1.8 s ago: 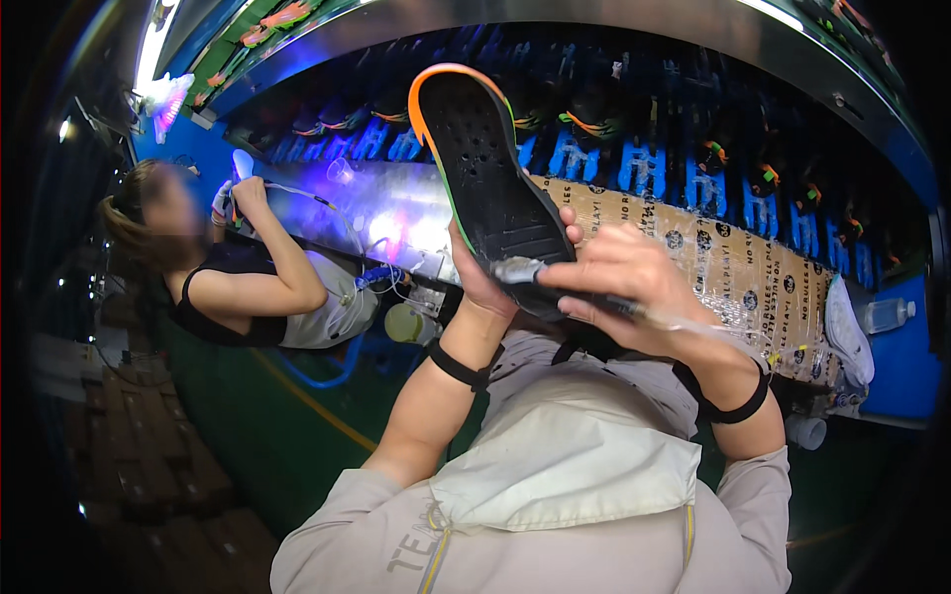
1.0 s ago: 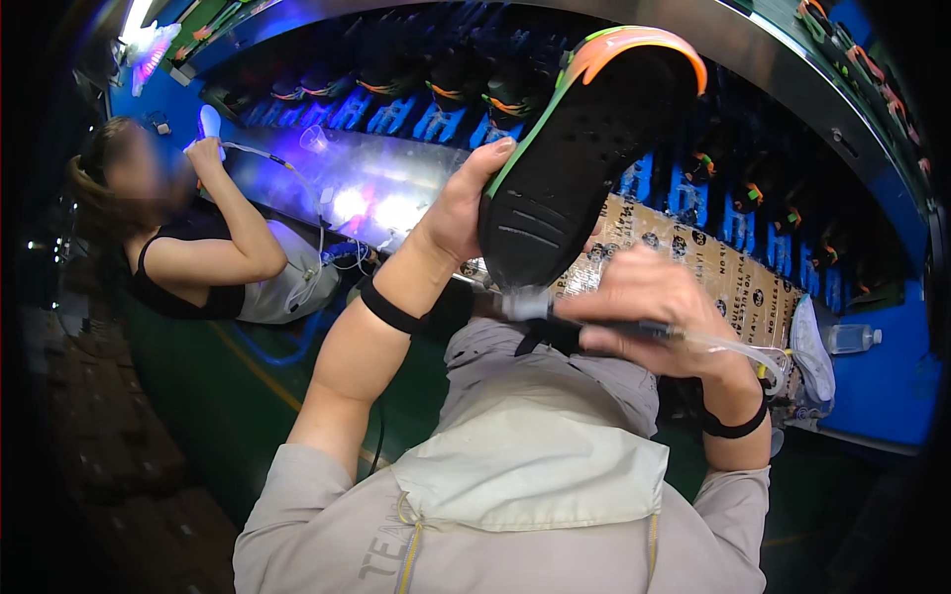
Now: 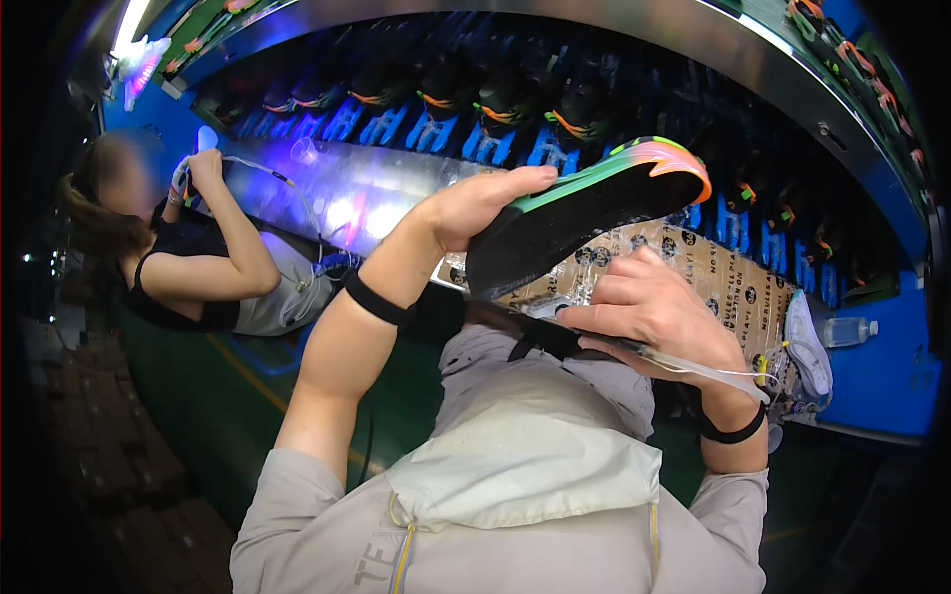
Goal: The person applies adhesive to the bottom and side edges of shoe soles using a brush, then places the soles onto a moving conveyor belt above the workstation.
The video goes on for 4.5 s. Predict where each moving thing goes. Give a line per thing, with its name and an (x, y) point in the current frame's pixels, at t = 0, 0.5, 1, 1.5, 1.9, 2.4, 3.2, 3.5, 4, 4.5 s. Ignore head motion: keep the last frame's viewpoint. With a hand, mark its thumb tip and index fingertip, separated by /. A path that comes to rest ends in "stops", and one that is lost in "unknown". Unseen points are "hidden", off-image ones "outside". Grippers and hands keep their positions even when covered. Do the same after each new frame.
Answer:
black shoe sole with orange and green trim: (582, 215) (557, 219) (537, 227) (523, 232) (495, 234) outside outside stops
black shoe sole with orange and green trim: hidden hidden outside outside outside outside outside outside outside (393, 136)
glue brush with feed tube: (594, 327) (635, 300) (566, 316) (549, 325) (548, 319) (642, 258) (628, 270) (626, 272) (626, 269) (642, 252)
left hand: (542, 171)/(571, 196) (509, 181)/(550, 194) (487, 204)/(546, 211) (473, 216)/(536, 217) (446, 229)/(506, 226) (276, 5)/outside outside outside outside/(278, 14) (394, 143)/(414, 138)
right hand: (593, 326)/(574, 301) (630, 301)/(619, 271) (567, 321)/(557, 294) (541, 337)/(529, 307) (553, 324)/(541, 294) (637, 266)/(642, 243) (623, 277)/(627, 257) (622, 279)/(624, 260) (623, 275)/(626, 256) (634, 255)/(633, 242)

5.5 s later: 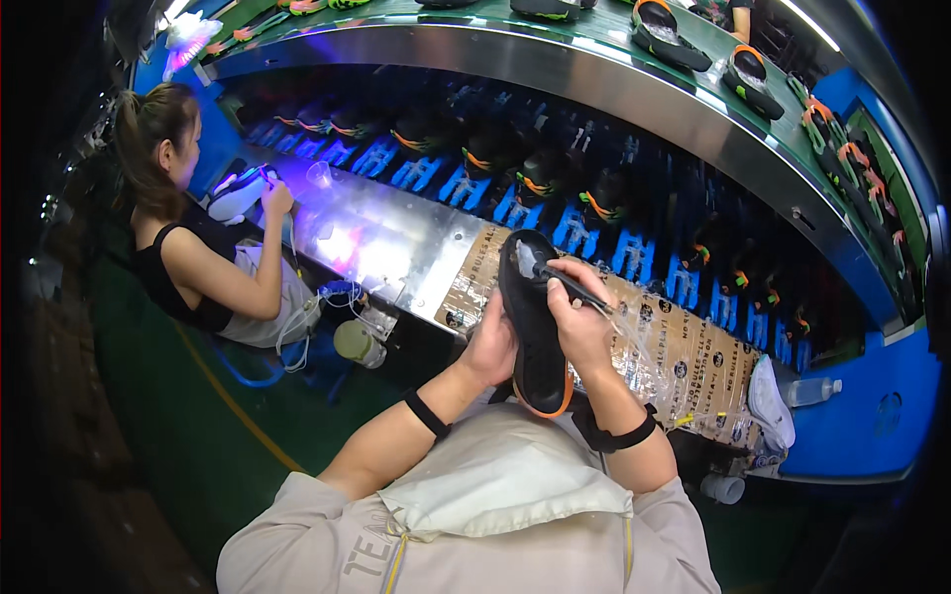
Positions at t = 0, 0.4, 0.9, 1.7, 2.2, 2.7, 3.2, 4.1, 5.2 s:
black shoe sole with orange and green trim: (535, 324) (526, 302) (535, 321) (474, 248) (489, 209) (571, 230) (581, 260) (478, 313) (503, 289)
glue brush with feed tube: (568, 284) (580, 333) (581, 284) (536, 332) (548, 353) (553, 333) (551, 318) (565, 294) (514, 259)
left hand: (494, 286)/(548, 286) (475, 265)/(544, 268) (488, 274)/(548, 275) (420, 210)/(509, 214) (412, 166)/(531, 179) (561, 160)/(600, 197) (626, 213)/(600, 251) (439, 300)/(492, 314) (456, 285)/(515, 281)
right hand: (550, 284)/(550, 267) (565, 340)/(562, 319) (561, 296)/(558, 275) (520, 361)/(511, 336) (535, 364)/(523, 335) (544, 343)/(528, 319) (547, 340)/(530, 316) (552, 292)/(550, 287) (506, 259)/(508, 237)

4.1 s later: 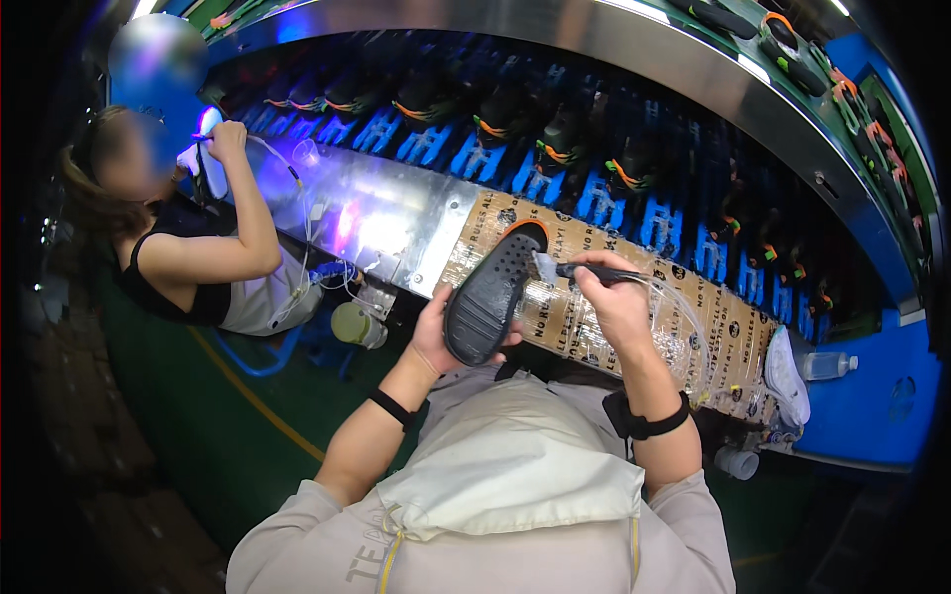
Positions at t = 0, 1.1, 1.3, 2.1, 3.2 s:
black shoe sole with orange and green trim: (493, 294) (520, 269) (508, 260) (469, 211) (495, 166)
glue brush with feed tube: (590, 272) (537, 240) (560, 234) (498, 315) (539, 357)
left hand: (449, 282)/(508, 293) (467, 267)/(534, 259) (458, 260)/(527, 248) (418, 237)/(487, 213) (402, 168)/(525, 181)
right hand: (576, 271)/(573, 263) (527, 239)/(529, 214) (531, 247)/(534, 223) (497, 323)/(482, 299) (530, 362)/(509, 333)

